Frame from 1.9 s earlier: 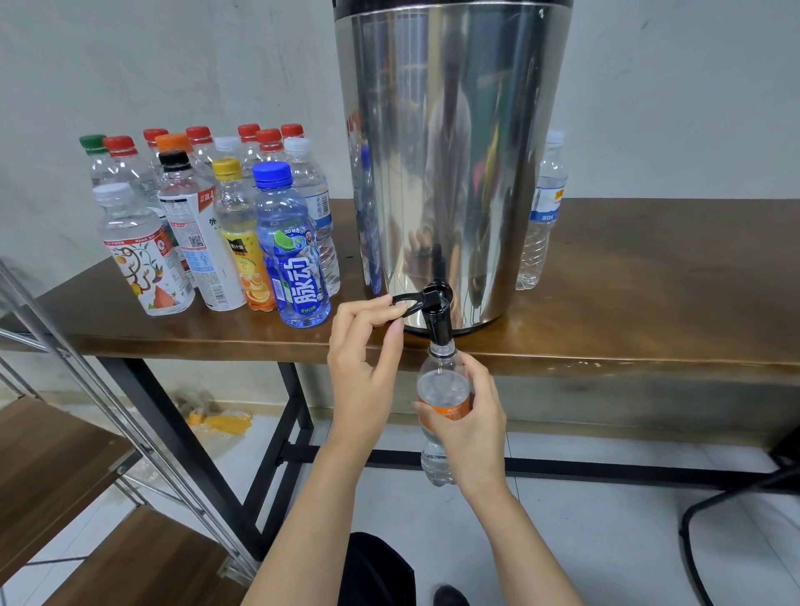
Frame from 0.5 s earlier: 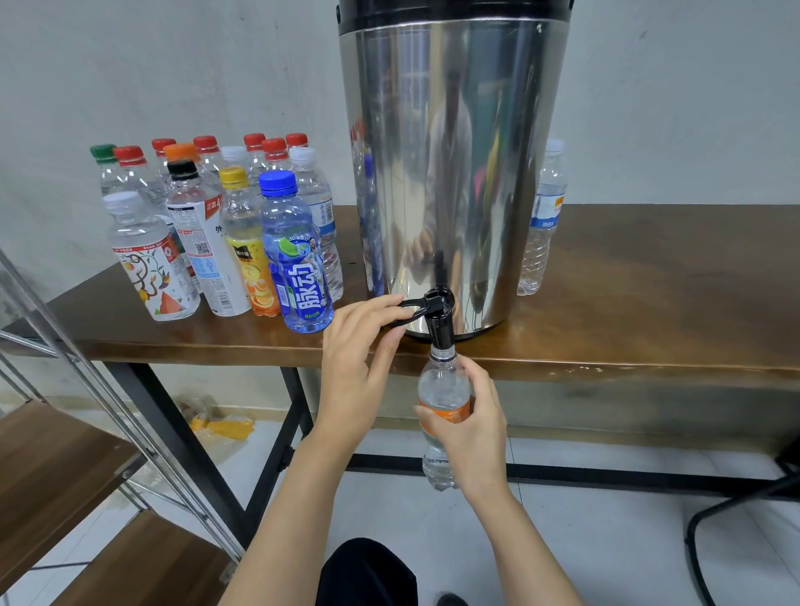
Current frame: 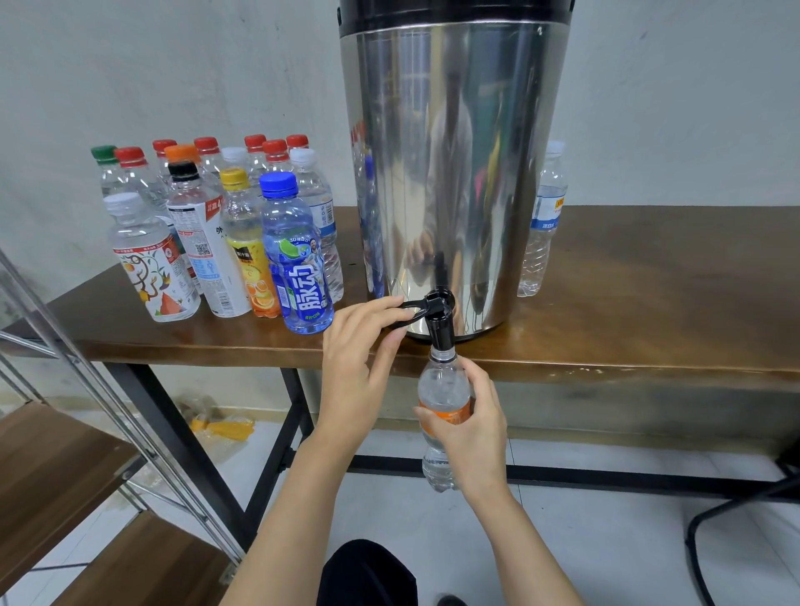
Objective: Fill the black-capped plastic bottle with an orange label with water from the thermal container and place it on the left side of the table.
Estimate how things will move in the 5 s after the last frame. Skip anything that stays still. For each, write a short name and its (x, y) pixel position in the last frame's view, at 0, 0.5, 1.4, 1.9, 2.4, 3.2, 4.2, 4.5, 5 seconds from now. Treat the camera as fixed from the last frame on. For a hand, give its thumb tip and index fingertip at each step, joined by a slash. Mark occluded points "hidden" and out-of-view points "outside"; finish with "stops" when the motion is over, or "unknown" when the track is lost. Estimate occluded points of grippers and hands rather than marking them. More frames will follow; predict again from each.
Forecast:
clear bottle with orange label: (444, 414) (443, 413) (444, 414) (444, 417) (438, 433) (398, 433) (382, 430) stops
black bottle cap: hidden hidden hidden (368, 326) (369, 335) (388, 347) (373, 341) (374, 339) (368, 340)
black tap lever: (411, 311) (411, 310) (435, 275) stops
left hand: (399, 325)/(412, 309) (398, 320)/(411, 304) (439, 267)/(452, 250) (373, 324)/(364, 298) (381, 339)/(369, 327) (383, 348)/(401, 328) (367, 336)/(371, 332) (365, 329)/(376, 322) (372, 322)/(374, 297)
right hand: (413, 412)/(448, 359) (413, 411)/(449, 360) (412, 410)/(448, 360) (414, 412)/(448, 362) (405, 429)/(438, 374) (362, 432)/(394, 363) (343, 427)/(377, 358) (343, 425)/(378, 358) (338, 423)/(373, 350)

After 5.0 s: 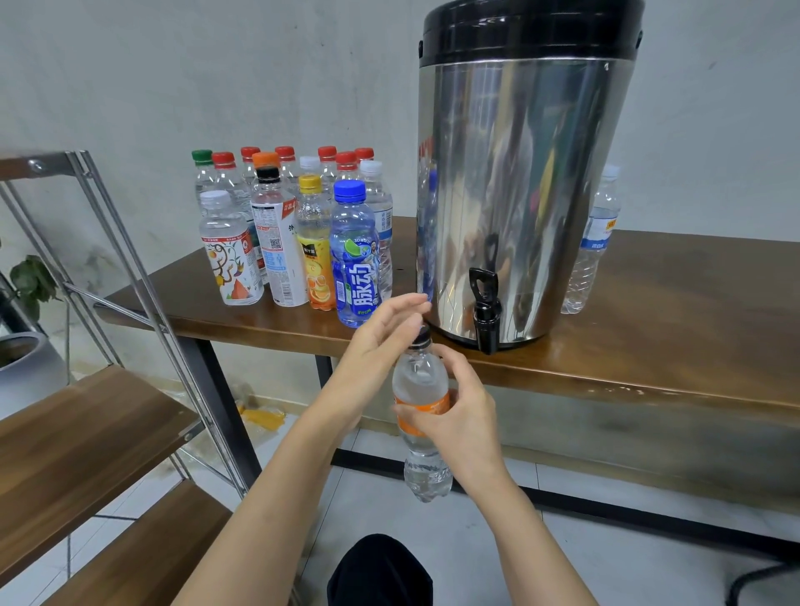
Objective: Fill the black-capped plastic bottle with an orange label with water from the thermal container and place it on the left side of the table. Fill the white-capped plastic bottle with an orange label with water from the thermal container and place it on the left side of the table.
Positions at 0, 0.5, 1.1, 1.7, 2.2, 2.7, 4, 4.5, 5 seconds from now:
clear bottle with orange label: (422, 415) (414, 417) (348, 336) (249, 244) (246, 241) (247, 236) stops
black bottle cap: (420, 334) (409, 333) (331, 238) (229, 158) (222, 157) (227, 156) stops
left hand: (426, 317)/(429, 296) (412, 330)/(405, 305) (376, 397)/(360, 339) (279, 268)/(239, 245) (298, 287)/(205, 250) (297, 275)/(202, 248) (577, 325)/(578, 296) (624, 333)/(616, 304) (624, 324)/(611, 299)
right hand: (385, 408)/(422, 345) (380, 411)/(413, 349) (323, 336)/(353, 262) (330, 287)/(386, 233) (317, 300)/(394, 251) (326, 284)/(397, 247) (626, 317)/(614, 300) (643, 282)/(656, 239) (576, 269)/(608, 220)

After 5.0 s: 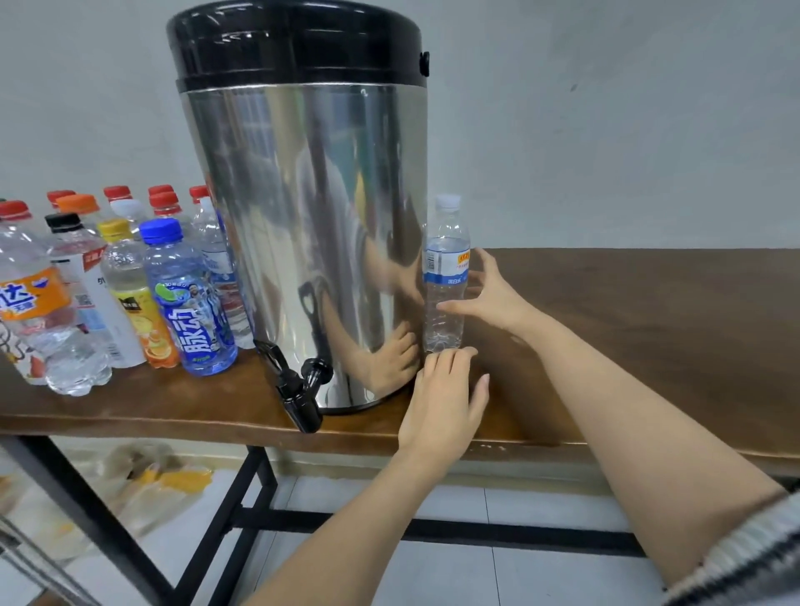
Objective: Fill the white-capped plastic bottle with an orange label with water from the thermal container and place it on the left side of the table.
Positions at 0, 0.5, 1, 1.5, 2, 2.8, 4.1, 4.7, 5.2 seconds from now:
clear bottle with blue, white and orange label: (446, 274) (476, 270) (455, 355) (343, 505) (344, 546) (353, 555) (337, 528) (309, 524) (308, 507)
white bottle cap: (448, 201) (486, 190) (492, 224) (344, 387) (320, 455) (320, 460) (238, 388) hidden hidden
black tap lever: (272, 359) (272, 359) (272, 359) (272, 359) (272, 359) (272, 359) (272, 359) (282, 355) (266, 383)
left hand: (482, 367)/(472, 339) (484, 375)/(482, 350) (406, 334)/(412, 296) (354, 392)/(367, 348) (334, 420)/(376, 396) (352, 437)/(374, 410) (251, 381)/(241, 360) (287, 364)/(297, 329) (263, 389)/(260, 383)
right hand: (437, 307)/(472, 249) (455, 292)/(474, 262) (420, 388)/(488, 282) (319, 511)/(368, 399) (318, 520)/(362, 412) (311, 526)/(359, 432) (313, 502)/(359, 435) (284, 493)/(332, 433) (281, 482)/(331, 423)

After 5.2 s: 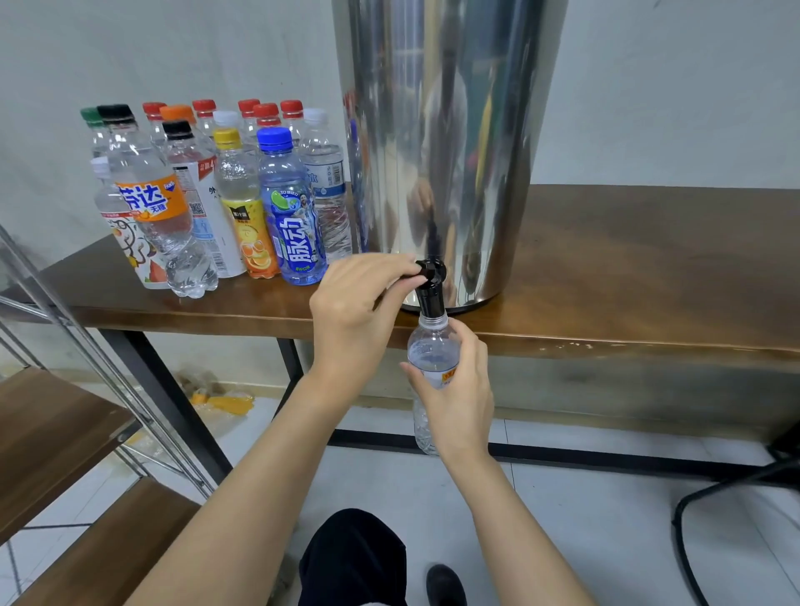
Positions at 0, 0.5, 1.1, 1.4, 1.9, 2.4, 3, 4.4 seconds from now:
clear bottle with blue, white and orange label: (434, 381) (433, 381) (425, 380) (442, 382) (467, 387) (463, 388) (452, 389) (433, 387)
black tap lever: (411, 270) (400, 278) (393, 273) (414, 279) (440, 284) (436, 283) (418, 285) (398, 283)
left hand: (411, 274)/(408, 268) (396, 288)/(399, 281) (385, 277)/(393, 277) (410, 286)/(421, 286) (438, 292)/(445, 291) (445, 285)/(454, 277) (424, 281)/(429, 268) (403, 279)/(415, 263)
right hand: (403, 364)/(444, 317) (400, 362)/(444, 318) (393, 364)/(434, 324) (412, 368)/(455, 328) (435, 374)/(480, 334) (430, 374)/(476, 332) (420, 374)/(461, 331) (404, 372)/(447, 331)

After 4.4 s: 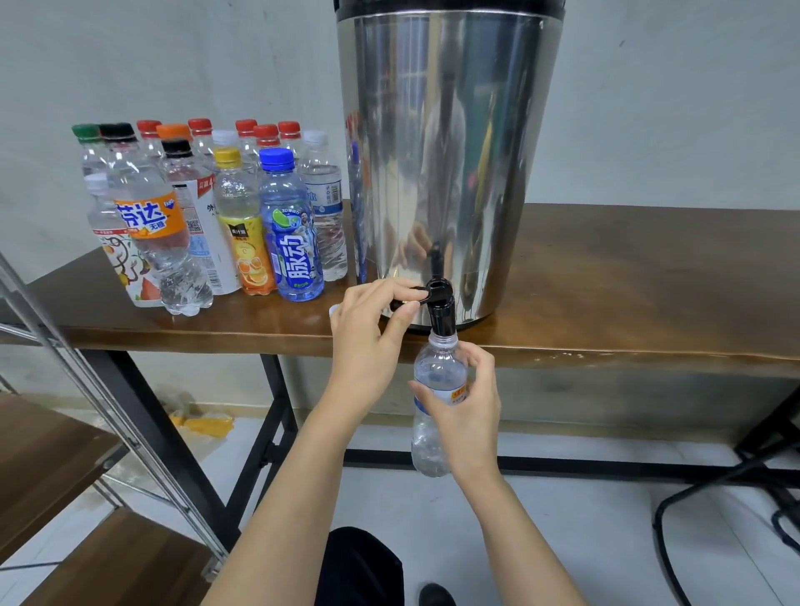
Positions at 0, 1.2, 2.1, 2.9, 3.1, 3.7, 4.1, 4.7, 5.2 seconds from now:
left hand: (413, 295)/(423, 280) (413, 299)/(427, 296) (427, 290)/(437, 267) (431, 294)/(431, 252) (430, 297)/(434, 261) (429, 296)/(434, 271) stops

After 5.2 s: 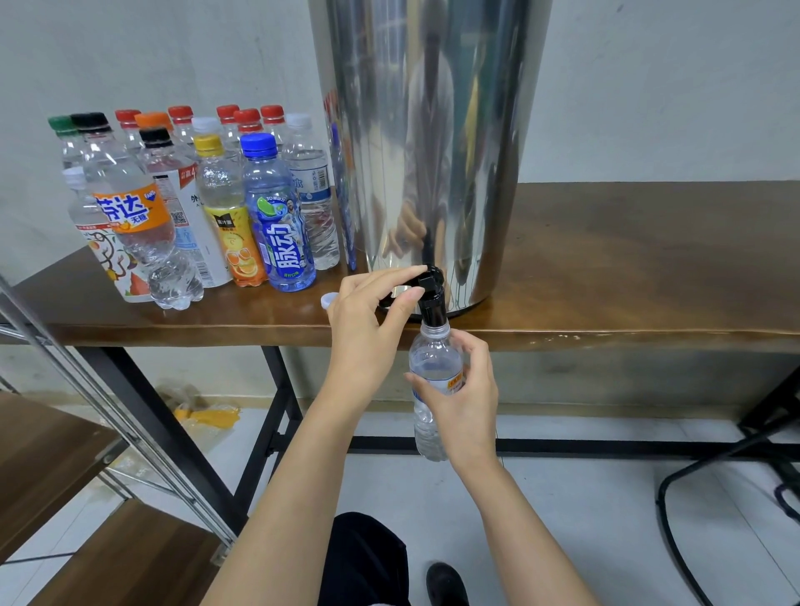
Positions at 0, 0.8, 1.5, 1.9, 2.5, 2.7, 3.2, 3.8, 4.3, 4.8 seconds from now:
left hand: (417, 281)/(424, 260) (418, 286)/(424, 263) (418, 286)/(429, 260) (421, 287)/(417, 249) (419, 295)/(422, 289) (420, 294)/(421, 290) (419, 297)/(422, 293) (416, 298)/(419, 294) stops

